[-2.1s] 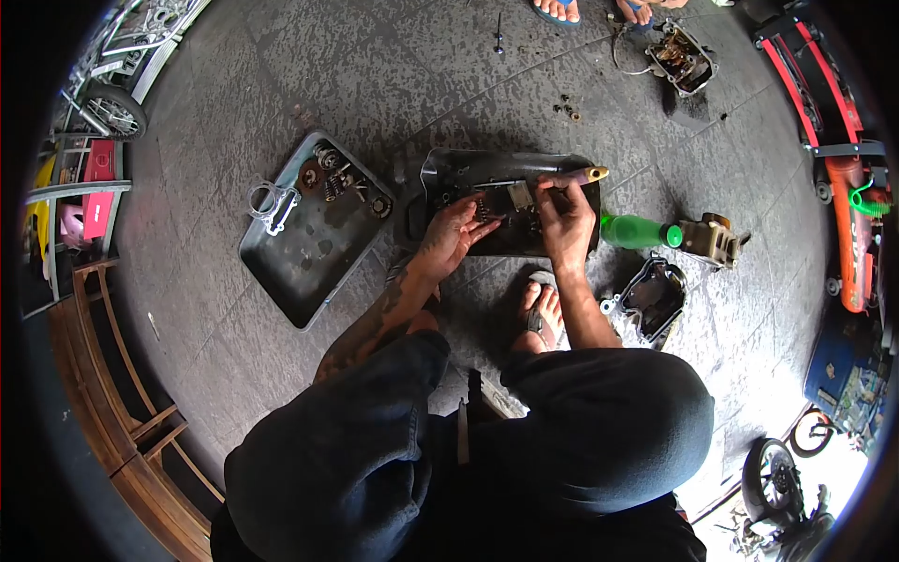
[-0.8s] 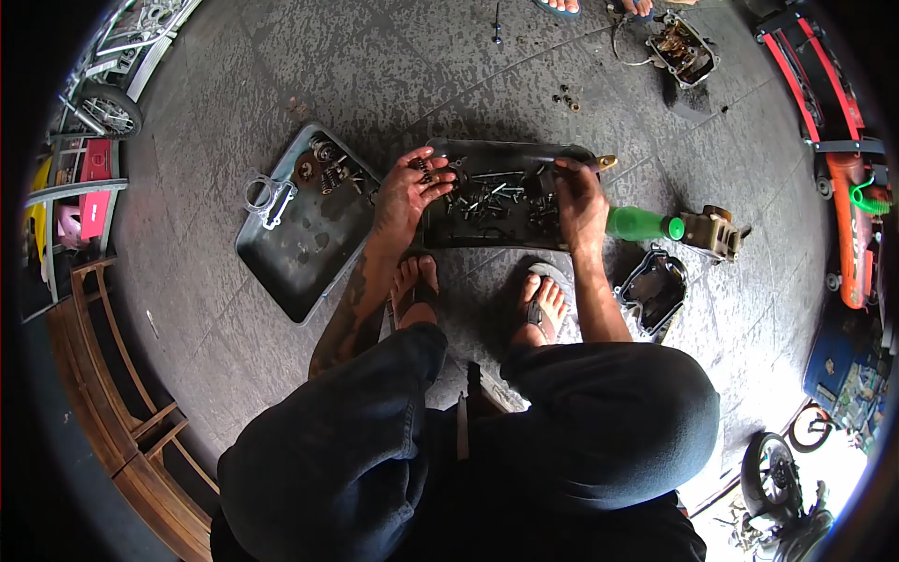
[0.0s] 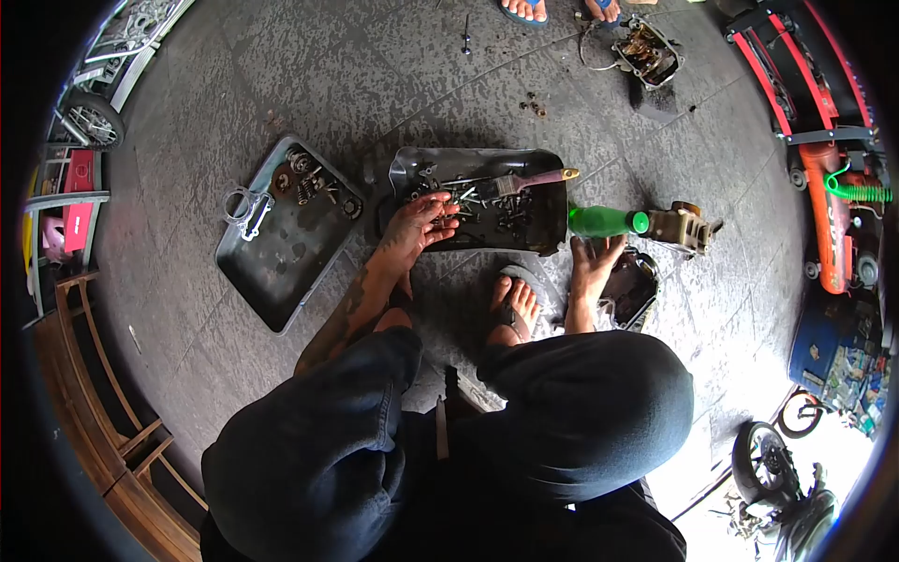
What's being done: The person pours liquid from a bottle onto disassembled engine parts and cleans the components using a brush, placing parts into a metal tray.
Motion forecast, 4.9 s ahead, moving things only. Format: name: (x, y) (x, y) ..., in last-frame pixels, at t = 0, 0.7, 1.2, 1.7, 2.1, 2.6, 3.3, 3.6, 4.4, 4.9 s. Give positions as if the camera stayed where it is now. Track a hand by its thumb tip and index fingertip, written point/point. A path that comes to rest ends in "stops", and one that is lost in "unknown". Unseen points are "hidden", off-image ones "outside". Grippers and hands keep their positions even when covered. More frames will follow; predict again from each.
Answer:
green plastic bottle: (605, 222) (550, 250) (539, 250) (539, 250) (540, 251) (535, 262) (539, 255) (536, 253) (550, 258) (592, 268)
metal valve spring: (440, 215) (463, 207) (472, 205) (478, 207) (476, 210) (476, 207) (474, 208) (474, 213) (479, 207) (463, 212)
left hand: (439, 202)/(446, 198) (458, 195)/(475, 187) (475, 205)/(483, 189) (475, 209)/(484, 191) (470, 199)/(486, 190) (470, 203)/(480, 190) (468, 203)/(479, 190) (472, 202)/(484, 198) (485, 208)/(490, 199) (470, 224)/(467, 208)
right hand: (574, 239)/(620, 226) (566, 295)/(579, 244) (556, 293)/(568, 243) (558, 290)/(568, 247) (559, 290)/(568, 247) (557, 298)/(564, 253) (558, 294)/(567, 249) (558, 296)/(567, 250) (548, 294)/(565, 254) (560, 283)/(590, 257)

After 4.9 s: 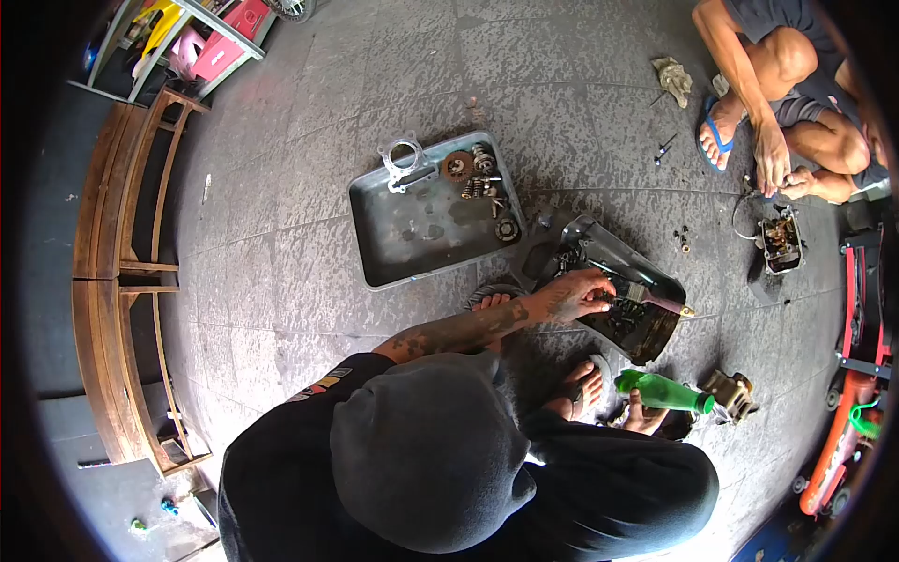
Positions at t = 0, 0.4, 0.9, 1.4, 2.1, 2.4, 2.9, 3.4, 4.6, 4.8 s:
green plastic bottle: (663, 392) (670, 391) (673, 397) (676, 400) (677, 401) (676, 400) (687, 387) (677, 372) (690, 372) (690, 372)
metal valve spring: (605, 296) (603, 300) (532, 240) (473, 195) (464, 197) hidden hidden hidden hidden hidden
left hand: (606, 309)/(610, 295) (604, 313)/(610, 298) (583, 252)/(582, 235) (487, 201)/(473, 204) (470, 201)/(463, 198) (463, 197)/(453, 191) (605, 297)/(614, 270) (598, 296)/(604, 271) (597, 273)/(602, 255) (598, 279)/(601, 259)
right hand: (633, 390)/(663, 383) (643, 388)/(668, 380) (646, 393)/(670, 386) (649, 397)/(676, 392) (650, 396)/(674, 390) (649, 393)/(676, 390) (670, 371)/(691, 380) (659, 361)/(687, 374) (647, 293)/(671, 279) (644, 302)/(647, 298)

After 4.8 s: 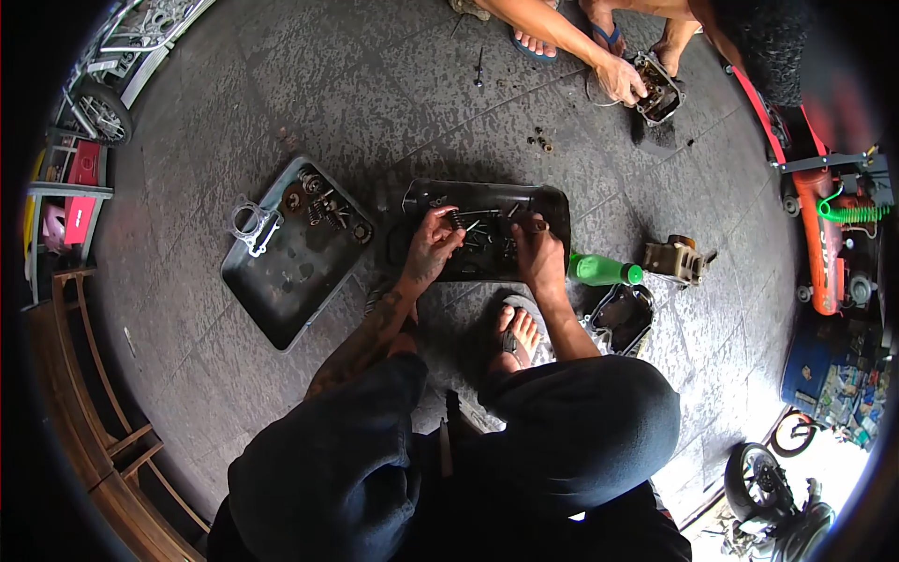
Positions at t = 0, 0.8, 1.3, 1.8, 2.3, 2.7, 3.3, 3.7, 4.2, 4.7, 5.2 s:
paintbrush with purple handle: (527, 222) (528, 225) (530, 222) (535, 222) (551, 225) (539, 220) (541, 226) stops
metal valve spring: (454, 221) (466, 234) (466, 236) (465, 230) (469, 231) (465, 236) (463, 229) (466, 228) (463, 236) stops
left hand: (461, 231)/(456, 210) (474, 249)/(469, 222) (476, 250)/(470, 224) (477, 245)/(468, 219) (471, 244)/(469, 220) (473, 246)/(469, 221) (469, 240)/(468, 216) (467, 241)/(464, 219) (474, 247)/(469, 224) (451, 226)/(461, 226) (455, 225)/(464, 227)
right hand: (518, 227)/(520, 221) (520, 226)/(523, 220) (521, 222)/(522, 217) (525, 221)/(529, 216) (543, 221)/(545, 217) (530, 217)/(529, 213) stops

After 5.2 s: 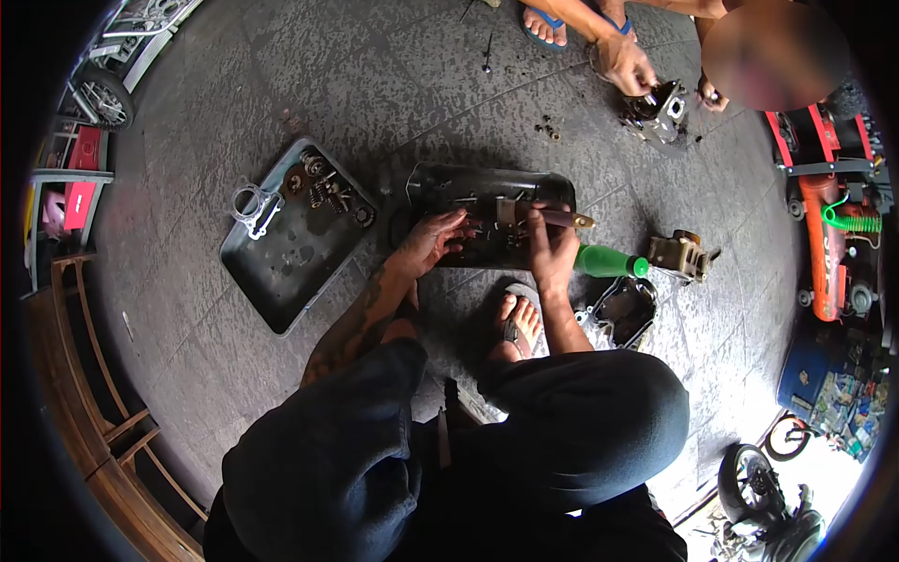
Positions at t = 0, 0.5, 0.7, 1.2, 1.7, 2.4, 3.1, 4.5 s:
paintbrush with purple handle: (548, 215) (530, 216) (520, 222) (546, 250) (538, 252) stops
green plastic bottle: (610, 263) (610, 263) (610, 263) (610, 263) (606, 261) (550, 267) (545, 270) (540, 280)
metal valve spring: (465, 228) (460, 227) (461, 228) (458, 217) (464, 219) (478, 218) (484, 225) (479, 232)
left hand: (460, 210)/(468, 213) (474, 238)/(471, 213) (471, 240)/(471, 213) (467, 229)/(460, 209) (452, 211)/(467, 202) (468, 206)/(484, 200) (480, 220)/(490, 209) (480, 212)/(496, 231)
right hand: (535, 210)/(536, 206) (520, 219)/(523, 213) (510, 224)/(512, 219) (555, 256)/(565, 234) (587, 277)/(622, 257) (575, 308)/(585, 260) (565, 304)/(576, 262) (560, 320)/(574, 278)

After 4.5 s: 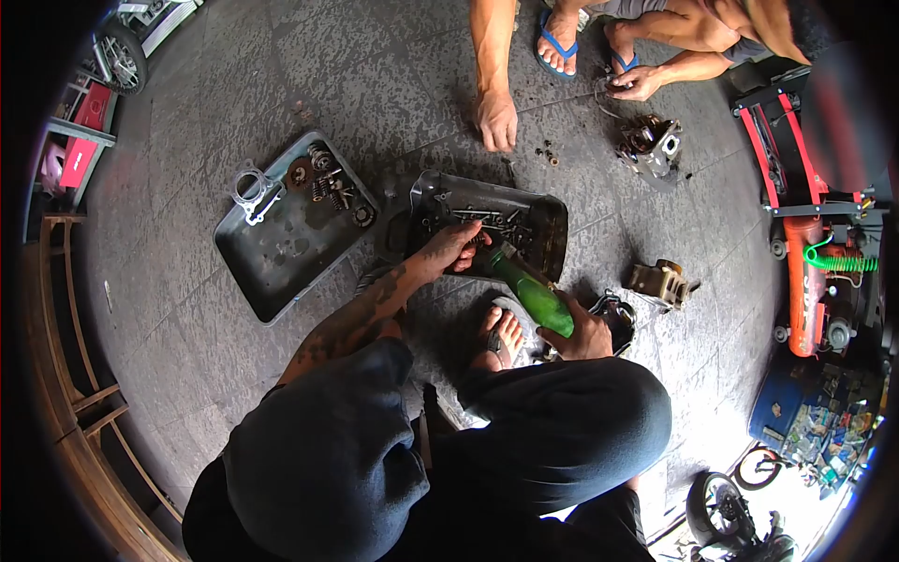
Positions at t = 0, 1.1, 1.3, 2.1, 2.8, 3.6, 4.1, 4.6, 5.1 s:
green plastic bottle: (531, 292) (625, 294) (627, 289) (632, 294) (606, 250) stops
metal valve spring: (475, 243) (470, 242) (469, 242) (319, 200) hidden hidden hidden hidden hidden
small metal rings and washers: hidden hidden hidden hidden hidden (470, 229) (477, 244) (489, 259) (497, 256)
left hand: (478, 224)/(491, 243) (477, 250)/(478, 233) (482, 250)/(478, 238) (326, 205)/(311, 207) (416, 215)/(413, 200) (470, 227)/(477, 218) (467, 226)/(481, 230) (482, 243)/(483, 245) (467, 229)/(470, 231)
right hand: (545, 332)/(561, 293) (593, 296)/(623, 286) (600, 287)/(625, 279) (603, 294)/(625, 288) (582, 251)/(613, 250) (597, 280)/(610, 275) (511, 266)/(520, 255) (499, 260)/(506, 251) (507, 256)/(514, 253)

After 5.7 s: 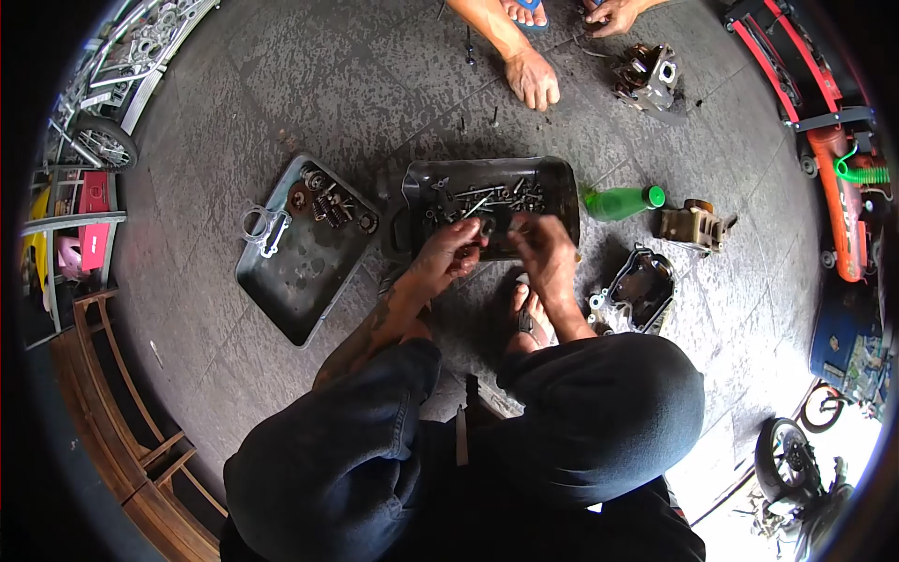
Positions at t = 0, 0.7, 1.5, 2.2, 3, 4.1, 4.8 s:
paintbrush with purple handle: hidden (544, 226) (539, 217) (532, 222) (517, 228) stops
small metal rings and washers: (478, 233) (446, 231) (446, 230) (445, 228) (462, 226) (451, 224) (455, 223)
left hand: (471, 220)/(483, 239) (439, 206)/(448, 223) (445, 212)/(453, 210) (449, 206)/(454, 212) (460, 216)/(472, 211) (461, 230)/(464, 215) (461, 218)/(467, 206)
right hand: (516, 235)/(523, 220) (571, 234)/(576, 222) (519, 215)/(522, 207) (511, 226)/(513, 215) (500, 234)/(499, 224) stops

